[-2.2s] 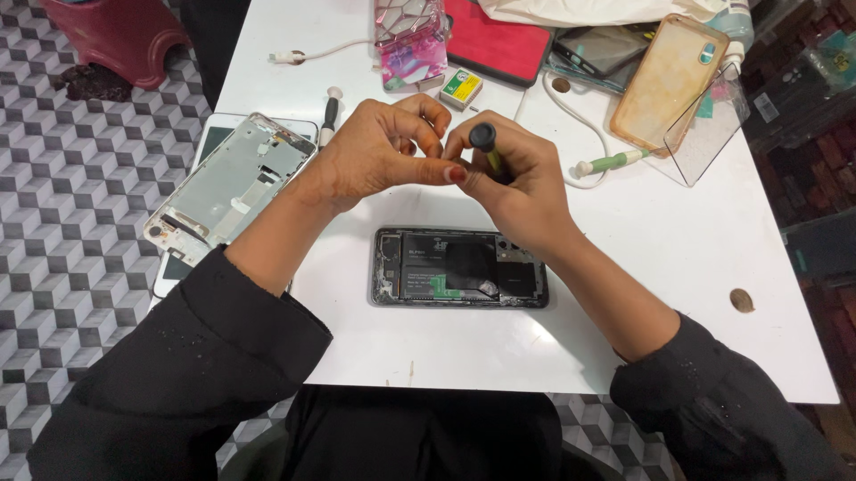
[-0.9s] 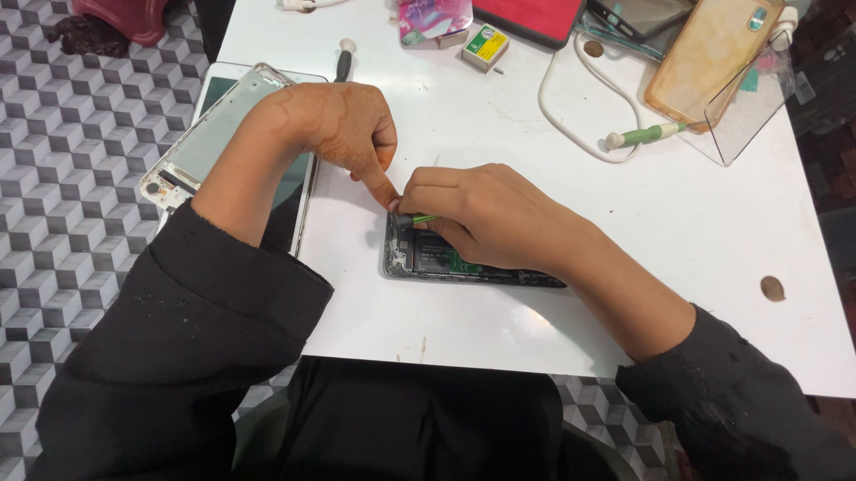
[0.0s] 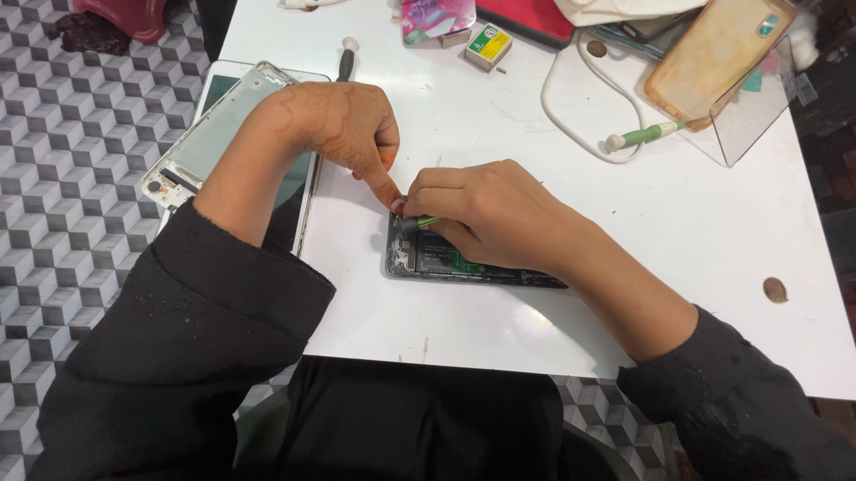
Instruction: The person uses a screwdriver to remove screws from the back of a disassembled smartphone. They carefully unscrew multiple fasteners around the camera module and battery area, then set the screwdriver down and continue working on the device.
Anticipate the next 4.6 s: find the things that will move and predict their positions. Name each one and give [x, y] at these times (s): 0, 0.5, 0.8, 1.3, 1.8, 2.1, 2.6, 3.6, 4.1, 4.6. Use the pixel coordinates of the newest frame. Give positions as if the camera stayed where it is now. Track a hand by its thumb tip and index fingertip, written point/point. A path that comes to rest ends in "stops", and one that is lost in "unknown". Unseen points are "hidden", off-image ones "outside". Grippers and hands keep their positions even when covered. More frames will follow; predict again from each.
green and black screwdriver: [429, 223] [445, 192] [451, 153] [462, 151] [439, 157] [436, 158] [450, 141] [429, 175] [442, 159] [435, 170]
left hand: [389, 219]/[360, 184] [392, 219]/[357, 183] [393, 218]/[358, 181] [394, 218]/[357, 181] [393, 219]/[358, 183] [394, 220]/[357, 183] [394, 221]/[358, 183] [391, 222]/[355, 183] [399, 94]/[368, 91] [393, 124]/[393, 115]
right hand: [427, 224]/[409, 218] [439, 189]/[422, 171] [454, 147]/[458, 103] [468, 143]/[485, 95] [426, 191]/[436, 101] [428, 191]/[435, 99] [435, 183]/[487, 73] [442, 185]/[448, 120] [435, 162]/[472, 102] [450, 152]/[461, 116]

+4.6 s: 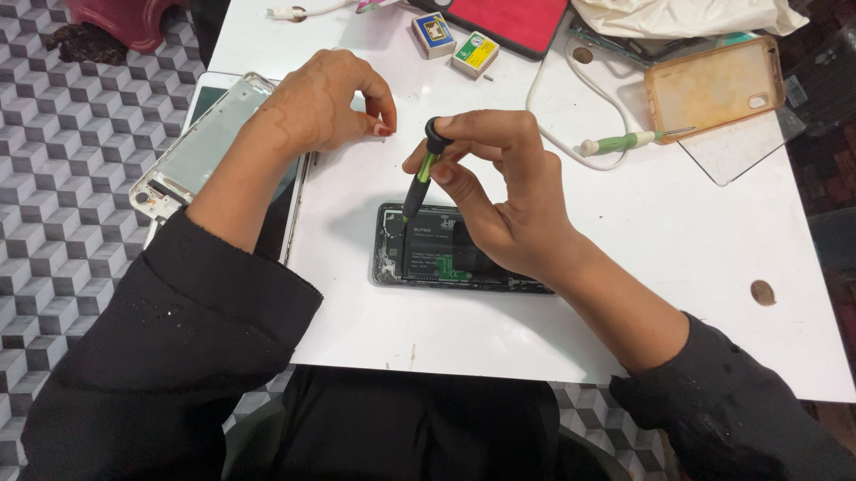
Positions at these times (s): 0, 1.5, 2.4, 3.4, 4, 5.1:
green and black screwdriver: [421, 178] [417, 190] [414, 158] [412, 163] [407, 178] [411, 181]
left hand: [386, 132]/[386, 124] [391, 96]/[391, 92] [384, 211]/[392, 204] [373, 224]/[380, 214] [369, 229]/[383, 220] [387, 230]/[370, 219]
right hand: [437, 160]/[446, 125] [426, 179]/[440, 141] [533, 51]/[519, 2] [548, 4]/outside [420, 185]/[407, 125] [420, 210]/[440, 141]

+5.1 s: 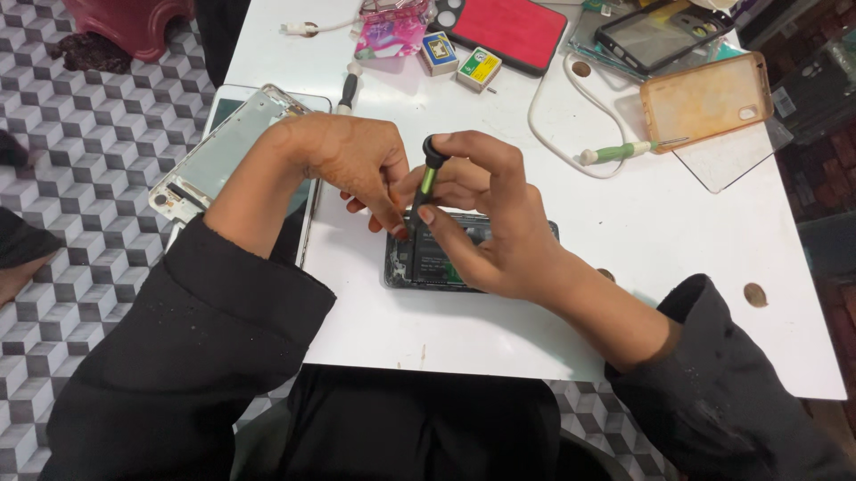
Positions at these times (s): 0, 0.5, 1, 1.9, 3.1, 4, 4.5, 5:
green and black screwdriver: [424, 190] [420, 203] [432, 190] [472, 190] [511, 152] [512, 149] [421, 261] [421, 269]
left hand: [395, 237]/[379, 225] [395, 238]/[379, 226] [394, 239]/[382, 230] [422, 194]/[425, 177] [417, 206]/[424, 191] [397, 199]/[380, 184] [370, 257]/[361, 236] [371, 261]/[362, 237]
right hand: [431, 218]/[453, 153] [416, 227]/[440, 160] [413, 214]/[462, 143] [440, 190]/[441, 177] [474, 143]/[480, 137] [468, 159]/[465, 154] [422, 278]/[395, 269] [421, 283]/[397, 279]

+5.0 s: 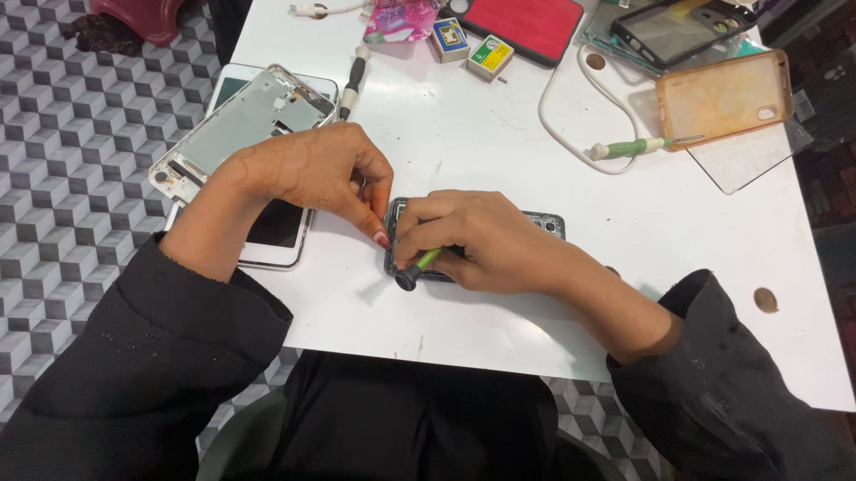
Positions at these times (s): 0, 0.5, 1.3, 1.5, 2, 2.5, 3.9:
green and black screwdriver: [428, 258] [433, 257] [416, 292] [416, 290] [407, 293] [424, 256] [423, 249]
right hand: [428, 271]/[404, 267] [434, 273]/[404, 268] [412, 297]/[394, 283] [416, 291]/[395, 284] [406, 279]/[392, 273] [424, 269]/[399, 259] [415, 267]/[396, 236]

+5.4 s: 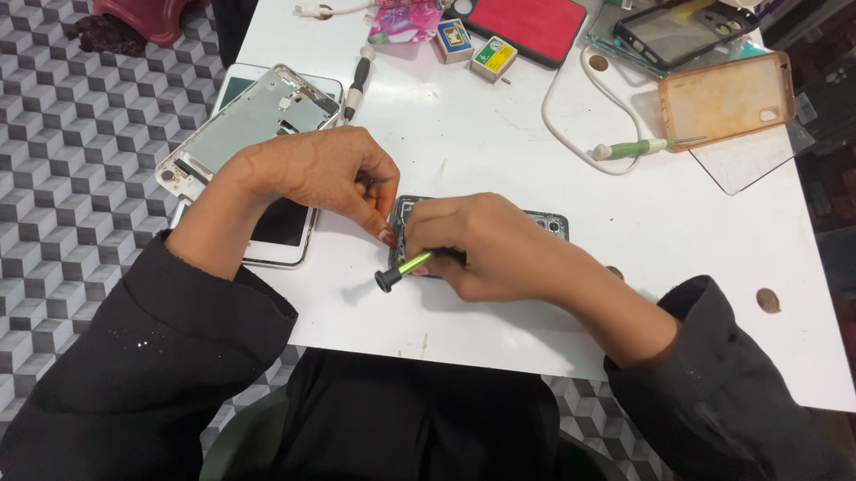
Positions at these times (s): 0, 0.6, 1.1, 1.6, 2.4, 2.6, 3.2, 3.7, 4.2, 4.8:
green and black screwdriver: [419, 261] [422, 248] [423, 249] [426, 244] [470, 152] [446, 179] [430, 198] [457, 180] [458, 163] [448, 183]
left hand: [385, 245]/[371, 224] [381, 247]/[361, 217] [381, 249]/[361, 218] [380, 250]/[360, 217] [391, 256]/[418, 191] [391, 255]/[412, 206] [390, 256]/[405, 207] [391, 255]/[416, 208] [397, 251]/[420, 200] [400, 251]/[410, 210]
right hand: [427, 270]/[411, 261] [419, 272]/[401, 260] [420, 271]/[398, 260] [418, 272]/[402, 258] [465, 163]/[476, 96] [448, 189]/[460, 120] [432, 237]/[431, 145] [440, 229]/[483, 131] [433, 212]/[507, 93] [425, 237]/[487, 114]

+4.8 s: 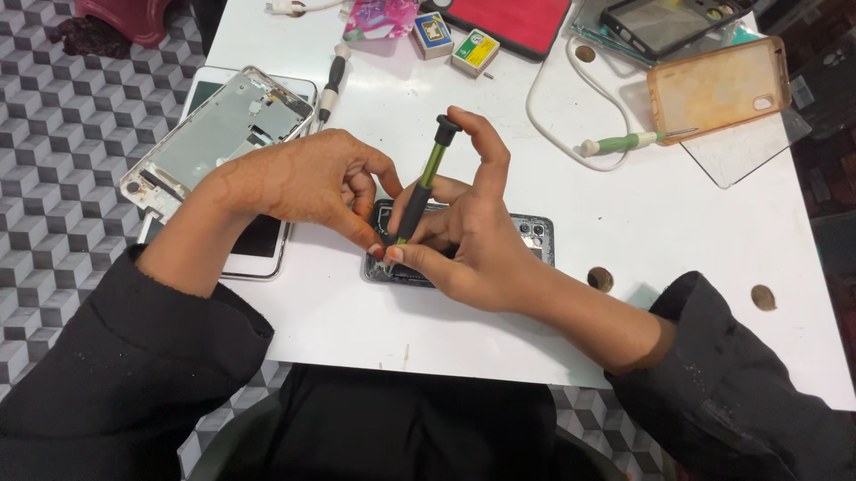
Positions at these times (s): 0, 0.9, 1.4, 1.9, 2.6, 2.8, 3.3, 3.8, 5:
green and black screwdriver: [423, 187] [401, 218] [388, 267] [375, 282] [371, 276] [364, 256] [374, 250] [372, 258] [428, 242]
left hand: [378, 258]/[388, 214] [373, 252]/[391, 217] [372, 256]/[391, 215] [374, 257]/[397, 213] [370, 255]/[393, 214] [366, 251]/[397, 213] [369, 256]/[396, 217] [365, 254]/[389, 216] [381, 147]/[376, 121]
right hand: [402, 244]/[460, 115] [393, 267]/[421, 164] [387, 306]/[385, 257] [363, 339]/[373, 286] [374, 314]/[377, 271] [372, 298]/[371, 252] [389, 279]/[383, 246] [372, 294]/[378, 246] [442, 245]/[473, 208]

